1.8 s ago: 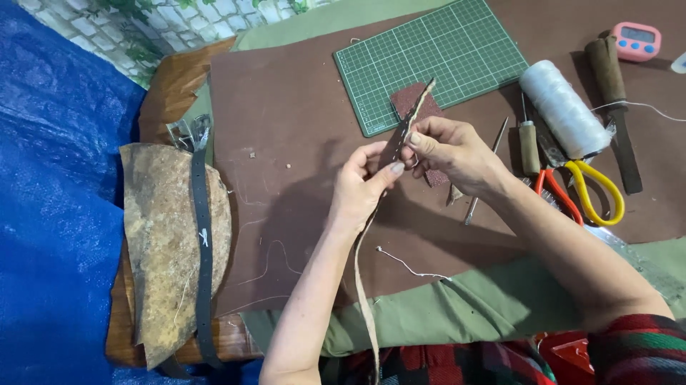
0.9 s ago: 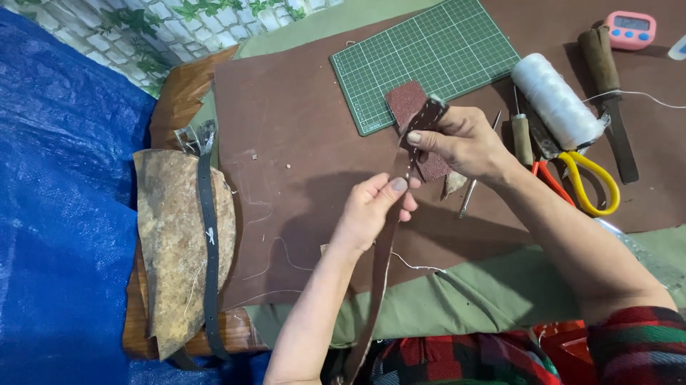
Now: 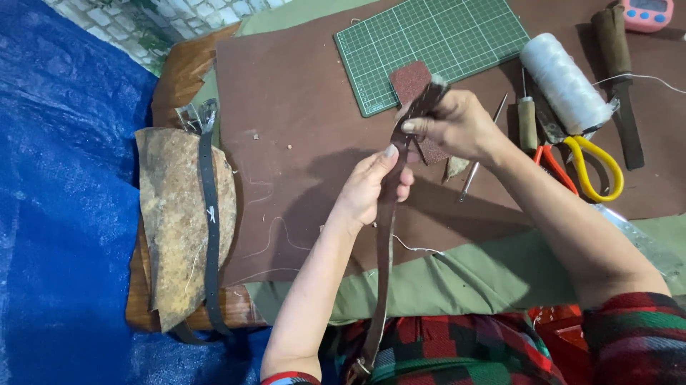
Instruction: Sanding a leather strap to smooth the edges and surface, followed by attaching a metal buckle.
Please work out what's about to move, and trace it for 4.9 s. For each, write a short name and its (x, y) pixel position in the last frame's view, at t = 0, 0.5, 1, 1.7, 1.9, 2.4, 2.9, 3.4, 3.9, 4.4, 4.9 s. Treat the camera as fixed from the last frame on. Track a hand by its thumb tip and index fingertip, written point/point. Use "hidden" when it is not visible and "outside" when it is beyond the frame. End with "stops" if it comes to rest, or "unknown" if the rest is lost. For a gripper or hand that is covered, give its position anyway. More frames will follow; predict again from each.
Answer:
brown leather strap with white stitching and buckle: (385, 225) (399, 225) (398, 239) (409, 226) (405, 216) (416, 167) (415, 158) (427, 137) (453, 122) (465, 113) (462, 111)
left hand: (400, 147)/(411, 161) (413, 167)/(430, 180) (417, 175)/(428, 190) (423, 169)/(432, 175) (412, 153)/(421, 162) (418, 172)/(433, 179) (419, 165)/(429, 179) (413, 205)/(419, 205) (442, 204)/(445, 216) (428, 217)/(444, 223) (416, 206)/(429, 216)
right hand: (397, 125)/(401, 123) (426, 91)/(415, 91) (441, 64)/(417, 87) (426, 58)/(411, 82) (422, 73)/(396, 105) (443, 47)/(431, 54) (424, 57)/(414, 67) (438, 39)/(436, 48) (468, 28)/(473, 39) (484, 26)/(481, 28) (482, 43)/(488, 35)

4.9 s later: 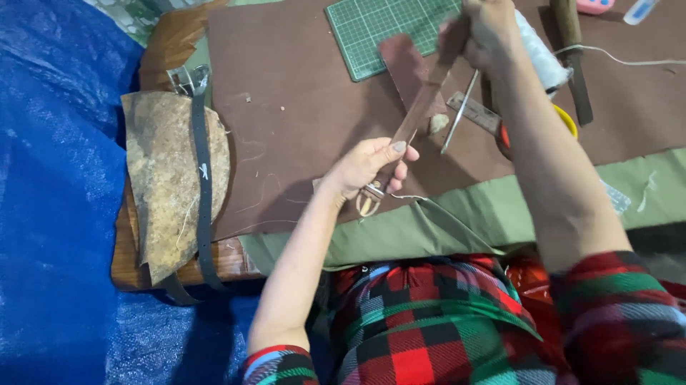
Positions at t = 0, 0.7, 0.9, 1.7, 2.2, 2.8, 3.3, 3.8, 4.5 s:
brown leather strap with white stitching and buckle: (443, 66) (409, 74) (428, 72) (426, 88) (424, 85) (432, 94) stops
left hand: (403, 146)/(414, 158) (303, 54)/(354, 90) (337, 82)/(341, 67) (344, 79)/(344, 76) (335, 77)/(343, 81) (353, 87)/(359, 90) (362, 85)/(363, 78) (357, 86)/(361, 86) (357, 81)/(360, 84)
right hand: (460, 10)/(464, 4) (359, 100)/(347, 77) (370, 79)/(358, 58) (373, 83)/(361, 68) (368, 81)/(359, 66) (369, 78)/(362, 71) (368, 77)/(367, 76) (372, 81)/(369, 75) (382, 73)/(371, 63)

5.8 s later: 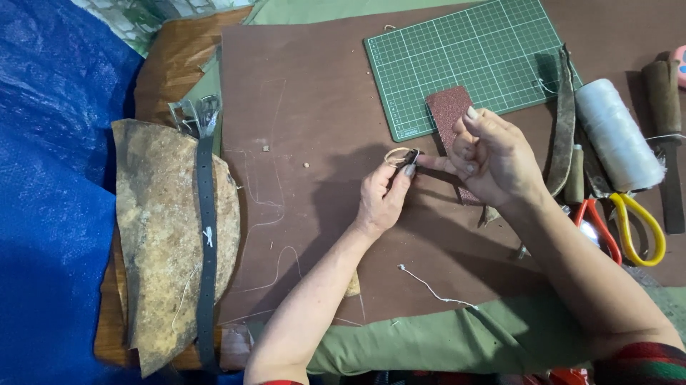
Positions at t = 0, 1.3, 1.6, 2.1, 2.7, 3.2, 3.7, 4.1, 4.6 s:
brown leather strap with white stitching and buckle: (509, 190) (507, 190) (508, 191) (509, 191) (444, 159) (409, 159) (374, 148) (378, 160) (377, 162)
left hand: (408, 165)/(416, 152) (381, 148)/(394, 141) (377, 150)/(393, 144) (377, 153)/(393, 146) (329, 130)/(335, 123) (384, 152)/(388, 140) (317, 134)/(327, 129) (351, 149)/(343, 138) (366, 154)/(347, 138)
right hand: (467, 112)/(458, 128) (425, 172)/(416, 157) (424, 172)/(415, 160) (424, 171)/(416, 158) (444, 168)/(442, 156) (428, 172)/(430, 163) (431, 180)/(430, 176) (408, 195)/(413, 200) (394, 206)/(394, 198)

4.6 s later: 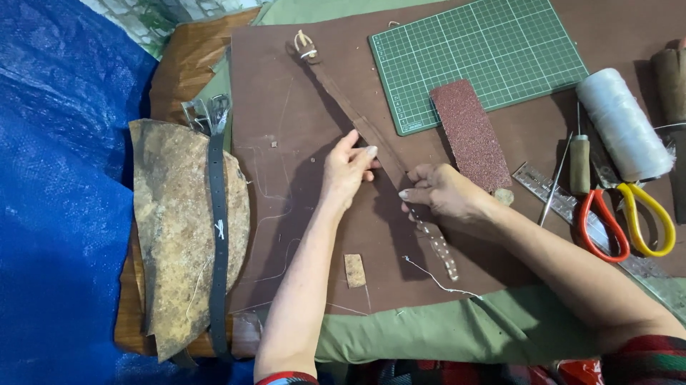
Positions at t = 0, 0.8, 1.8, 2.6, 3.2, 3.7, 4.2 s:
brown leather strap with white stitching and buckle: (384, 156) (369, 132) (369, 130) (363, 130) (362, 127) (355, 138) (354, 153)
left hand: (372, 148)/(355, 134) (364, 144)/(358, 141) (389, 162)/(380, 158) (389, 159)/(378, 160) (385, 154)/(376, 156) (358, 138)/(356, 150) (348, 130)/(350, 140)
right hand: (401, 198)/(401, 191) (387, 182)/(390, 173) (383, 184)/(389, 189) (394, 200)/(408, 195) (394, 213)/(401, 205) (401, 234)/(403, 223) (397, 234)/(396, 226)

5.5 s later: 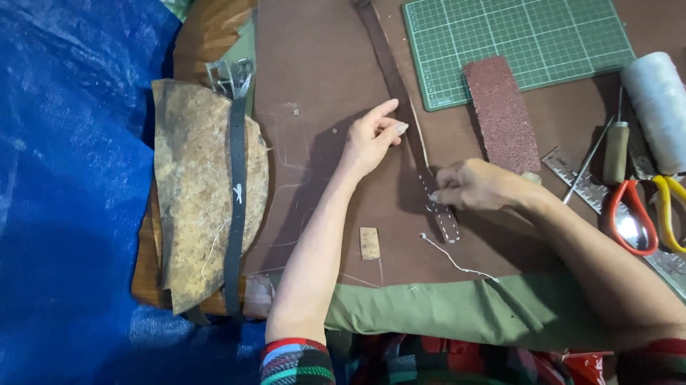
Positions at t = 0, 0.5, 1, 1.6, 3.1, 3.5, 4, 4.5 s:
brown leather strap with white stitching and buckle: (405, 112) (410, 105) (410, 125) (414, 127) (405, 103) (415, 110) stops
black belt with silver buckle and white thread: (237, 209) (237, 209) (237, 209) (237, 209) (236, 244) (234, 242) (233, 247) (246, 259)
left hand: (400, 126)/(396, 103) (405, 137)/(401, 118) (165, 325)/(177, 325) (299, 307)/(269, 301) (291, 333)/(289, 337) (290, 334)/(290, 336) (293, 338)/(294, 341) (294, 355)/(294, 361)
right hand: (439, 197)/(446, 199) (430, 174)/(452, 192) (427, 175)/(445, 188) (437, 170)/(446, 178) (432, 178)/(440, 168) (442, 181)/(450, 179) (444, 176)/(452, 174) (434, 175)/(453, 182)

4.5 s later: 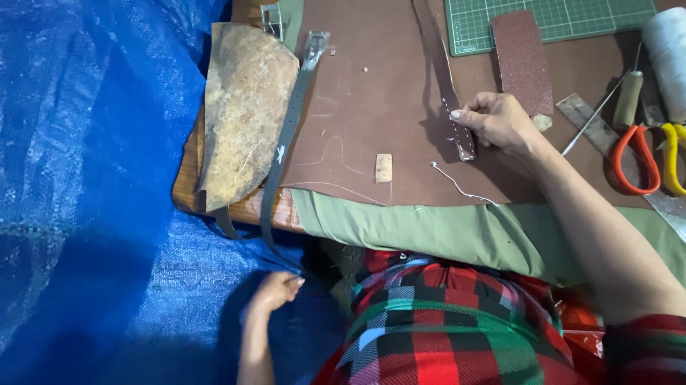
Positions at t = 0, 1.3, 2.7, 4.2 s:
brown leather strap with white stitching and buckle: (438, 53) (455, 60) stops
black belt with silver buckle and white thread: (273, 180) (370, 184) (388, 199) (459, 147)
left hand: (303, 281)/(302, 288) (403, 43)/(407, 29) (427, 52)/(433, 51) (283, 250)/(284, 233)
right hand: (451, 113)/(467, 120) (449, 39)/(445, 27) (455, 38)/(458, 42) outside

